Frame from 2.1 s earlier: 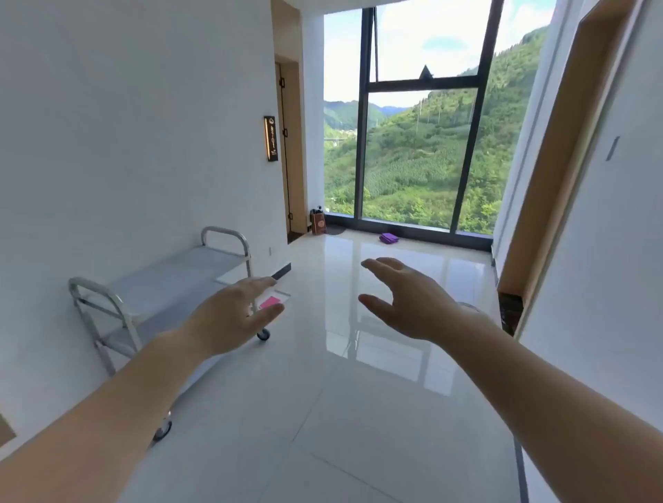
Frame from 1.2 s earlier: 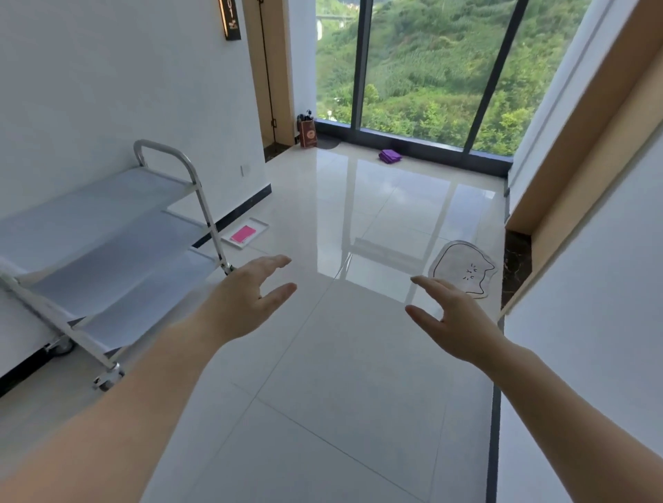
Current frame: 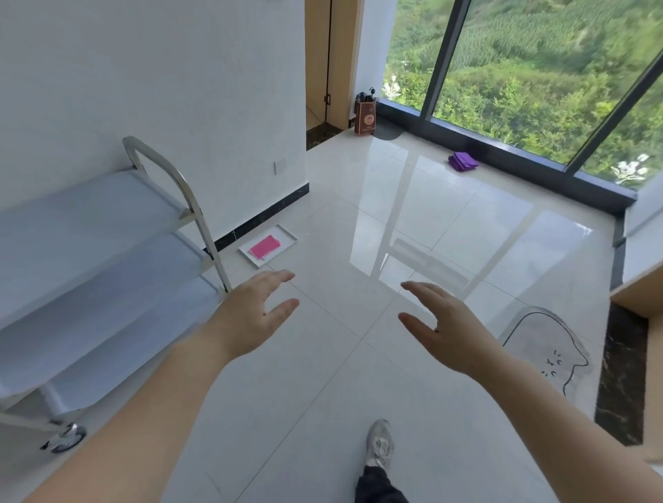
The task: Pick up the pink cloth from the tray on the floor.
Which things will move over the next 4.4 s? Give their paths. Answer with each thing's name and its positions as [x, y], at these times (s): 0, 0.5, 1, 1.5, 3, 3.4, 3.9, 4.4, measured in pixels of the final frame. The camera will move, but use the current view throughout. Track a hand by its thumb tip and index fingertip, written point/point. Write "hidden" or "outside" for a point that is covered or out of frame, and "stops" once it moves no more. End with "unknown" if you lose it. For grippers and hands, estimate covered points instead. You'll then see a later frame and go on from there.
pink cloth: [265, 247] [265, 247] [265, 247] [265, 247] [265, 247] [265, 247] [265, 247] [259, 235]
left hand: [296, 297]/[295, 269] [329, 212]/[323, 199] [298, 151]/[293, 142] [293, 121]/[289, 116] [240, 174]/[235, 174] [254, 224]/[247, 224] [258, 241]/[249, 238] [252, 231]/[244, 228]
right hand: [403, 314]/[401, 280] [405, 199]/[399, 184] [353, 136]/[347, 127] [343, 116]/[338, 109] [261, 164]/[252, 167] [272, 218]/[263, 220] [278, 238]/[270, 239] [262, 227]/[262, 228]

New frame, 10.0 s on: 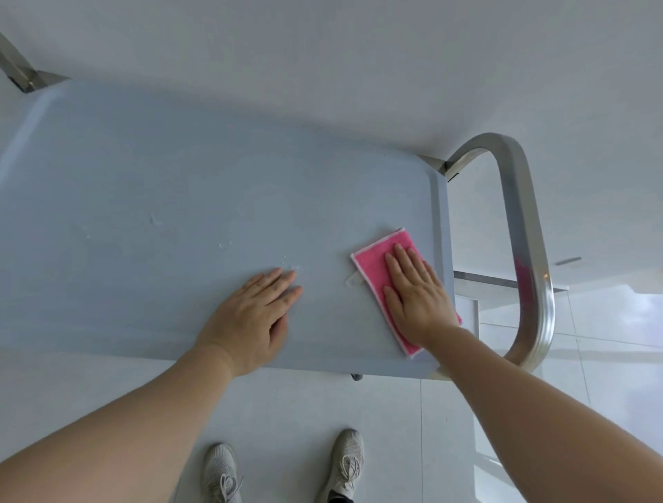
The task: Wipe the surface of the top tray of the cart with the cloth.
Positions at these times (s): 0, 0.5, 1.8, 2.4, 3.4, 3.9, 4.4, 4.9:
pink cloth: [401, 290] [419, 206] [354, 320] [347, 303] [352, 199] [295, 312] [290, 316] [245, 317]
left hand: [282, 312]/[293, 291] [284, 312]/[295, 290] [276, 315]/[286, 293] [222, 305]/[236, 282] [220, 306]/[237, 283] [218, 306]/[230, 279] [141, 293]/[155, 274] [127, 298]/[149, 273]
right hand: [386, 284]/[391, 249] [406, 198]/[420, 176] [333, 319]/[345, 280] [322, 305]/[317, 270] [328, 194]/[333, 167] [265, 309]/[272, 271] [262, 312]/[269, 272] [216, 325]/[210, 287]

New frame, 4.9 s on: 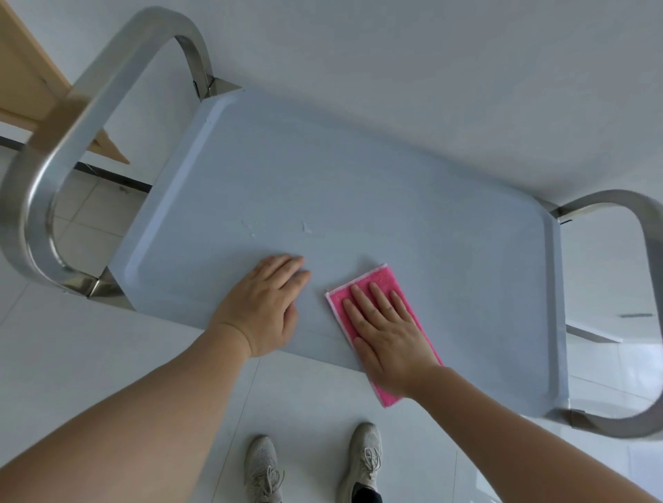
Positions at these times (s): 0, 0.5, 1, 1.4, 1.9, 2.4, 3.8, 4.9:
pink cloth: [382, 332] [400, 227] [418, 190] [360, 228] [333, 309] [313, 317] [290, 201] [278, 174]
left hand: [291, 300]/[298, 277] [290, 300]/[301, 276] [288, 299]/[299, 274] [285, 301]/[292, 276] [276, 285]/[276, 266] [201, 268]/[211, 249] [188, 272]/[199, 250] [185, 270]/[196, 251]
right hand: [355, 335]/[348, 298] [381, 226]/[376, 198] [395, 183]/[398, 157] [334, 224]/[333, 193] [300, 307]/[297, 269] [286, 325]/[277, 287] [260, 195]/[262, 165] [256, 176]/[252, 145]

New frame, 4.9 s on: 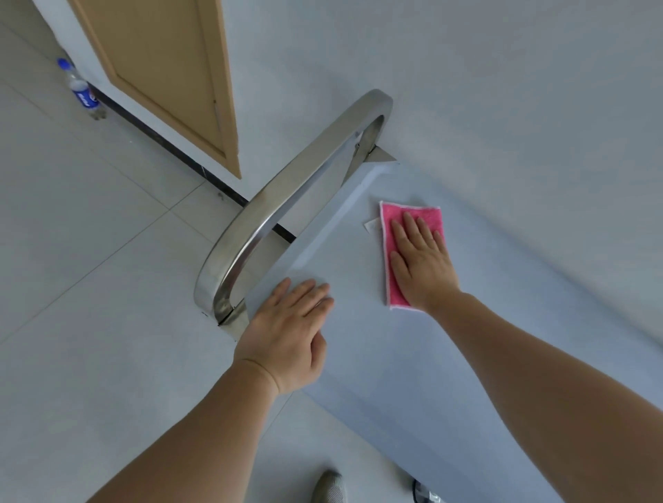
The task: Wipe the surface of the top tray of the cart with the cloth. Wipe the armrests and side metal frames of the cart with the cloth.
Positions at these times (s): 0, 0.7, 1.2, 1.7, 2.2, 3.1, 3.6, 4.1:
pink cloth: [414, 254] [397, 190] [353, 238] [344, 263] [301, 323] [249, 381] [193, 381] [223, 343]
left hand: [316, 331]/[321, 308] [315, 335]/[323, 307] [316, 337]/[322, 310] [258, 387]/[279, 363] [203, 459]/[232, 430] [233, 408]/[226, 372] [154, 367]/[161, 346] [198, 323]/[196, 304]
right hand: [394, 249]/[396, 218] [376, 186]/[378, 157] [331, 241]/[327, 205] [324, 266]/[318, 226] [267, 330]/[275, 278] [261, 394]/[261, 383] [222, 386]/[209, 355] [274, 356]/[256, 353]

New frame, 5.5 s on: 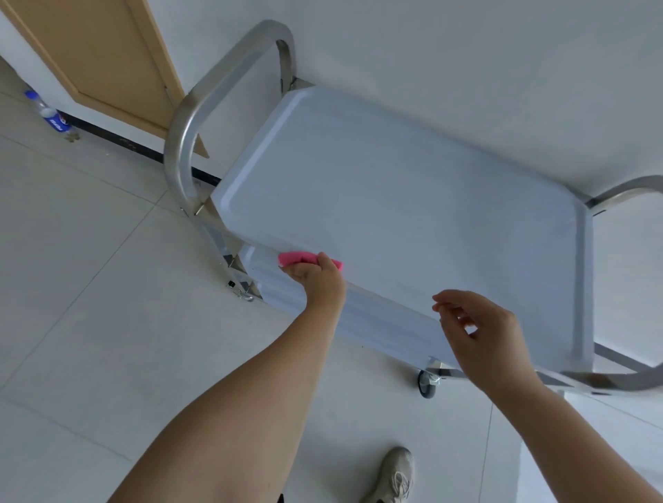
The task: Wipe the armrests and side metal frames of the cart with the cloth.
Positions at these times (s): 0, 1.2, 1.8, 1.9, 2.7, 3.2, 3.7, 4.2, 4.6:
pink cloth: [309, 260] [369, 294] [443, 325] [458, 332] [634, 458] outside outside outside outside
left hand: [322, 254]/[282, 264] [358, 348]/[355, 316] [416, 413]/[424, 388] [429, 420]/[437, 396] [619, 477]/[639, 403] outside outside outside outside
right hand: [443, 311]/[431, 303] [398, 317]/[366, 295] [471, 350]/[445, 327] [486, 357]/[461, 335] outside/[637, 459] outside outside outside outside

